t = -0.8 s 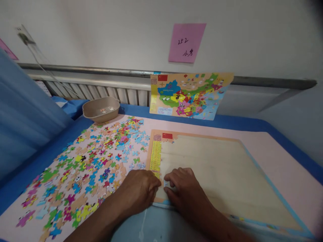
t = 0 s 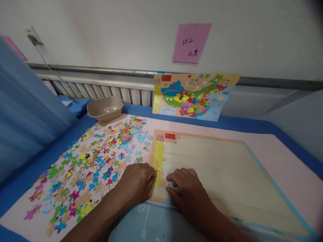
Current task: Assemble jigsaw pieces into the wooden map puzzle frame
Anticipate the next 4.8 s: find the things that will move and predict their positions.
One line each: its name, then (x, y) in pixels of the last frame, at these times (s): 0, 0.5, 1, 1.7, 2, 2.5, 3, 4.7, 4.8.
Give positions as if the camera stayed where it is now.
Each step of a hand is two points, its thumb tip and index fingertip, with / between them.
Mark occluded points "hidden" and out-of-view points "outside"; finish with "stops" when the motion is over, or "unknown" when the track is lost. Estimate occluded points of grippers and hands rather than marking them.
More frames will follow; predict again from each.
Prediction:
left hand: (149, 177)/(149, 184) (149, 176)/(149, 182) (149, 178)/(149, 184) (146, 159)/(148, 164) (144, 158)/(147, 161) (105, 149)/(108, 153) (69, 166)/(73, 164) (76, 168)/(76, 165) (76, 167)/(76, 165)

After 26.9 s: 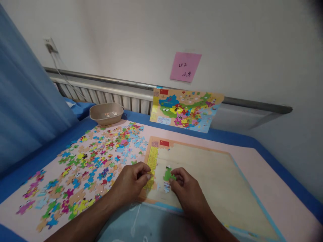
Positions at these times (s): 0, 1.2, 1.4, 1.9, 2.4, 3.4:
left hand: (150, 175)/(149, 178) (151, 177)/(151, 182) (148, 182)/(150, 188) (151, 195)/(150, 198) stops
right hand: (170, 178)/(170, 176) (170, 188)/(166, 184) (170, 189)/(165, 183) (167, 191)/(163, 187) (167, 189)/(162, 184) (166, 193)/(163, 187)

